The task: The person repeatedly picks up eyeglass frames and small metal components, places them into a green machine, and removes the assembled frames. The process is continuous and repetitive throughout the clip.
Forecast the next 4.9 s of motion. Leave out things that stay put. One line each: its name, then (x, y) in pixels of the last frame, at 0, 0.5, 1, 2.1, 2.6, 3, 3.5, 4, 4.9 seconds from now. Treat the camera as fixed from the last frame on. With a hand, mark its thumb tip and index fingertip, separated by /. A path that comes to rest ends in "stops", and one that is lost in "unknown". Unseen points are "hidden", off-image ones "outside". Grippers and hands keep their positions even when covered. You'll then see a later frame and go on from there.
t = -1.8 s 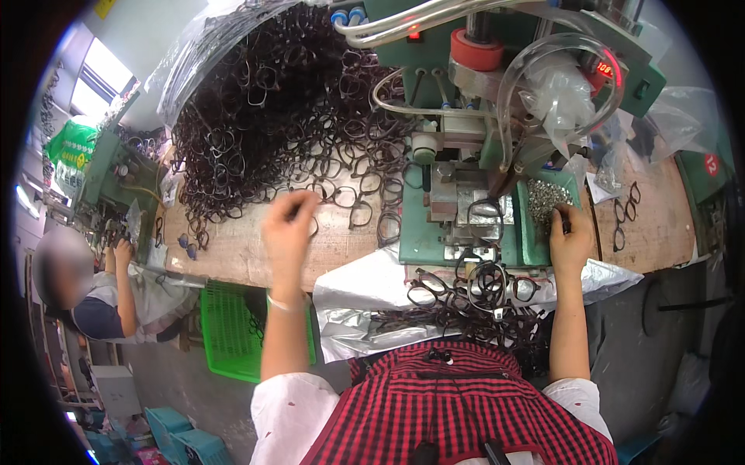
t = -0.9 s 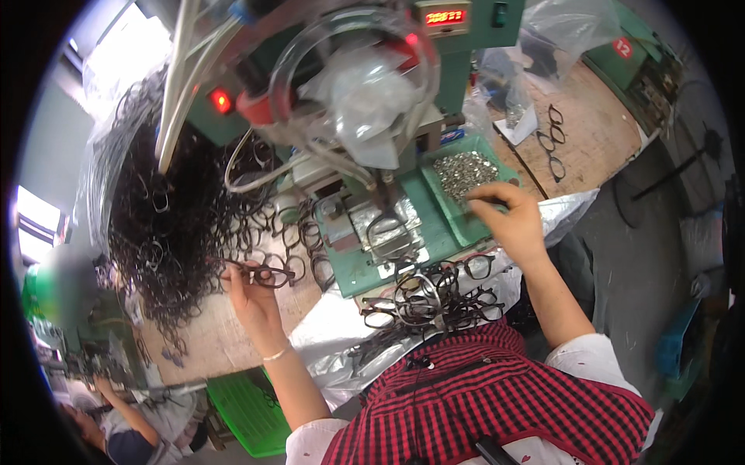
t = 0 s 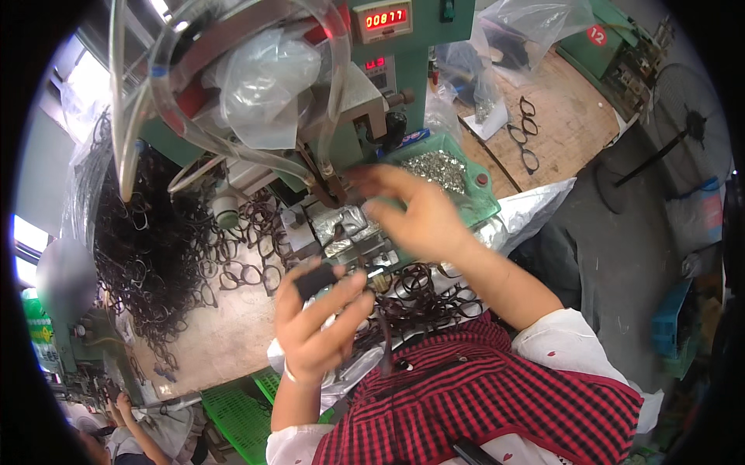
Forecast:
dark eyeglass frame: (375, 316) (346, 256) (348, 259) (348, 259) hidden hidden hidden hidden hidden
dark eyeglass frame: hidden hidden hidden (244, 288) (312, 292) (353, 258) (347, 252) (347, 252) hidden
left hand: (366, 313)/(368, 299) (369, 291)/(377, 273) (180, 283)/(176, 285) (234, 286)/(235, 277) (321, 287)/(321, 275) (369, 285)/(374, 274) (284, 318)/(270, 305) (231, 262)/(208, 266) (208, 278)/(203, 253)
right hand: (371, 207)/(356, 170) (435, 191)/(442, 178) (427, 172)/(430, 164) (355, 213)/(367, 180) (375, 235)/(375, 192) (448, 198)/(448, 192) (449, 193)/(452, 188) (448, 203)/(452, 199) (345, 214)/(354, 171)

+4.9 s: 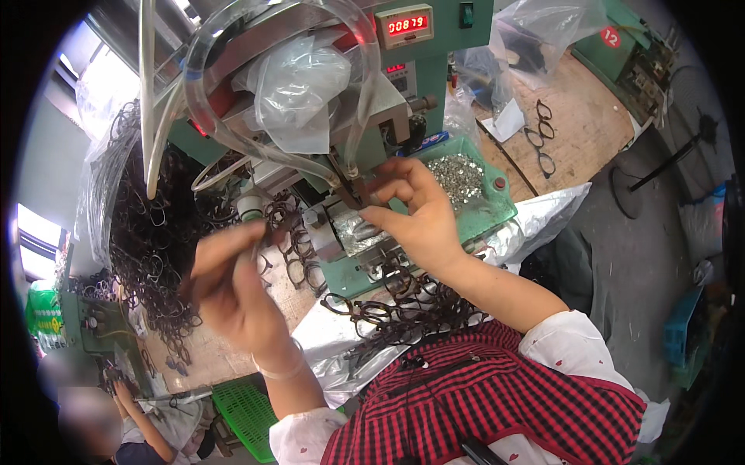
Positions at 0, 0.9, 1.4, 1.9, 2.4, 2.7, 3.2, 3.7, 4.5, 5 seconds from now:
dark eyeglass frame: (239, 258) (381, 259) (374, 251) (374, 251) (374, 251) hidden hidden hidden hidden hidden
dark eyeglass frame: hidden hidden (254, 286) (242, 288) (262, 316) (404, 348) (380, 268) (377, 253) stops
dark eyeglass frame: hidden hidden hidden hidden hidden hidden hidden hidden (241, 279) (295, 288)
left hand: (233, 270)/(229, 246) (398, 303)/(396, 281) (245, 288)/(245, 278) (236, 271)/(237, 276) (242, 281)/(262, 259) (419, 331)/(431, 361) (392, 245)/(411, 278) (267, 300)/(268, 280) (245, 264)/(244, 258) (311, 274)/(324, 269)
right hand: (369, 212)/(380, 171) (452, 178)/(454, 170) (449, 176)/(448, 169) (427, 209)/(423, 195) (378, 209)/(388, 168) (377, 232)/(380, 181) (431, 172)/(433, 164) (455, 168)/(454, 160) (435, 207)/(427, 194) (370, 212)/(377, 170)

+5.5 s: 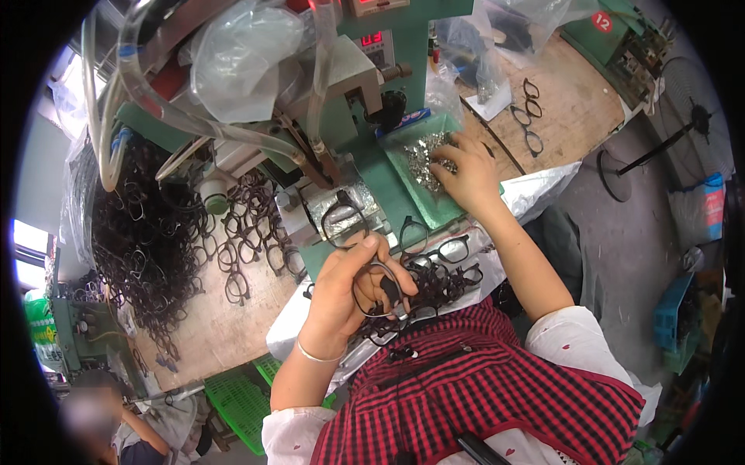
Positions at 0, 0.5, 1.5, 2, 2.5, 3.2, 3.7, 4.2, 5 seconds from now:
dark eyeglass frame: (361, 253) (352, 237) (352, 237) (352, 237) hidden hidden hidden hidden hidden
dark eyeglass frame: hidden hidden (237, 257) (260, 298) (361, 255) (353, 233) (353, 233) (353, 233) hidden
dark eyeglass frame: hidden hidden hidden hidden hidden hidden (244, 247) (247, 264) (355, 259)
left hand: (370, 235)/(383, 257) (359, 295)/(355, 291) (211, 247)/(223, 246) (252, 280)/(282, 272) (367, 234)/(384, 259) (207, 293)/(200, 290) (241, 261)/(239, 256) (227, 266)/(229, 256) (366, 295)/(378, 283)
right hand: (442, 168)/(442, 155) (445, 145)/(444, 136) (431, 193)/(424, 177) (351, 193)/(357, 150) (438, 168)/(437, 154) (471, 154)/(467, 149) (495, 189)/(495, 180) (355, 188)/(360, 151) (414, 173)/(411, 152)

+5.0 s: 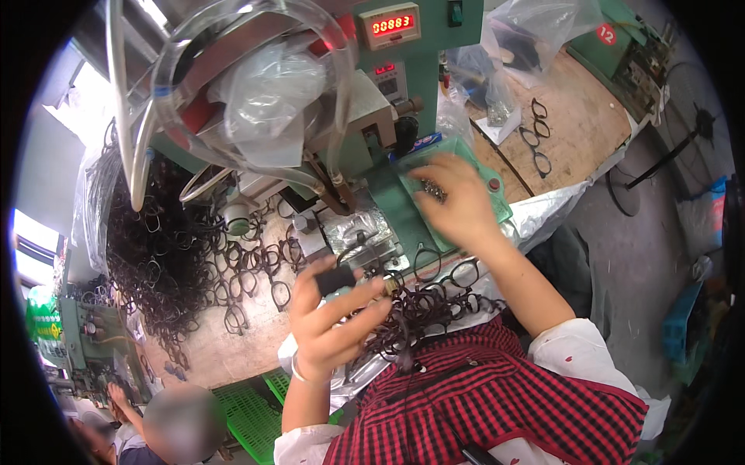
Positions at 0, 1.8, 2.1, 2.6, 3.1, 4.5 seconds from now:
dark eyeglass frame: (367, 279) (365, 261) (365, 261) hidden hidden hidden
dark eyeglass frame: hidden (274, 295) (294, 339) (372, 273) (401, 261) (366, 259)
left hand: (377, 313)/(388, 302) (234, 282)/(257, 278) (301, 317)/(315, 313) (380, 260)/(396, 282) (390, 276)/(400, 286) (253, 275)/(269, 278)
right hand: (424, 195)/(420, 175) (369, 211)/(375, 180) (364, 214)/(371, 176) (432, 189)/(433, 174) (470, 170)/(466, 163) (372, 212)/(377, 173)

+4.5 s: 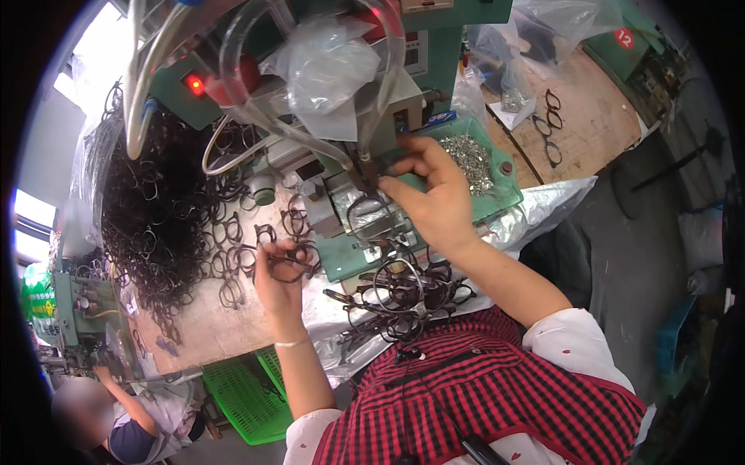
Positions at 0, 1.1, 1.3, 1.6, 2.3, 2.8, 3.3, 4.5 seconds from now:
dark eyeglass frame: (289, 262) (202, 300) (202, 230) (205, 229) (385, 250) (373, 237) (373, 237) hidden
dark eyeglass frame: hidden hidden hidden hidden hidden hidden (297, 251) (377, 230)
bunch of dark eyeglass frames: (402, 300) (402, 300) (402, 300) (402, 300) (402, 300) (454, 299) hidden hidden
left hand: (252, 245)/(269, 250) (174, 259)/(212, 237) (184, 195)/(218, 190) (217, 213)/(249, 207) (381, 232)/(404, 256) (456, 336)/(431, 314) (295, 245)/(294, 236) (385, 264)/(391, 254)
right hand: (386, 183)/(394, 143) (372, 188)/(371, 162) (371, 187)/(381, 141) (392, 201)/(384, 147) (482, 184)/(484, 171) (460, 159)/(457, 149) (457, 171)/(455, 163) (469, 162)/(473, 139)

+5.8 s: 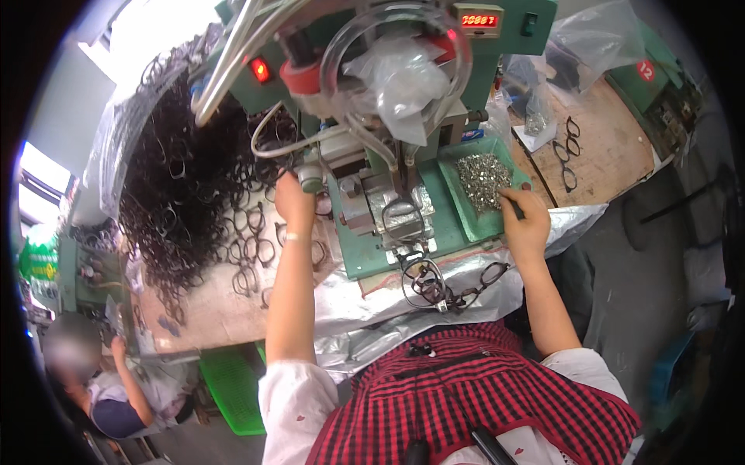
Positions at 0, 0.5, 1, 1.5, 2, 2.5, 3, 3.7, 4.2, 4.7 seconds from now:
dark eyeglass frame: hidden (285, 223) (309, 209) (409, 236) (406, 236) (406, 236) (406, 236) hidden hidden hidden
dark eyeglass frame: hidden hidden hidden (279, 294) (279, 294) (272, 300) (280, 231) (362, 232) (396, 235) (406, 226)
dark eyeglass frame: hidden hidden hidden hidden hidden hidden (312, 259) (312, 259) (312, 259) (265, 271)
left hand: (310, 181)/(299, 180) (276, 207)/(279, 206) (301, 222)/(308, 203) (407, 274)/(426, 262) (297, 242)/(300, 232) (265, 270)/(269, 274) (271, 222)/(274, 226) (355, 247)/(365, 232) (408, 273)/(415, 261) (267, 260)/(259, 268)
right hand: (502, 198)/(503, 189) (418, 187)/(427, 159) (410, 210)/(420, 159) (504, 210)/(509, 192) (481, 175)/(481, 166) (492, 186)/(491, 177) (427, 186)/(431, 159) (445, 197)/(451, 159) (480, 190)/(486, 185) (482, 171)/(480, 163)

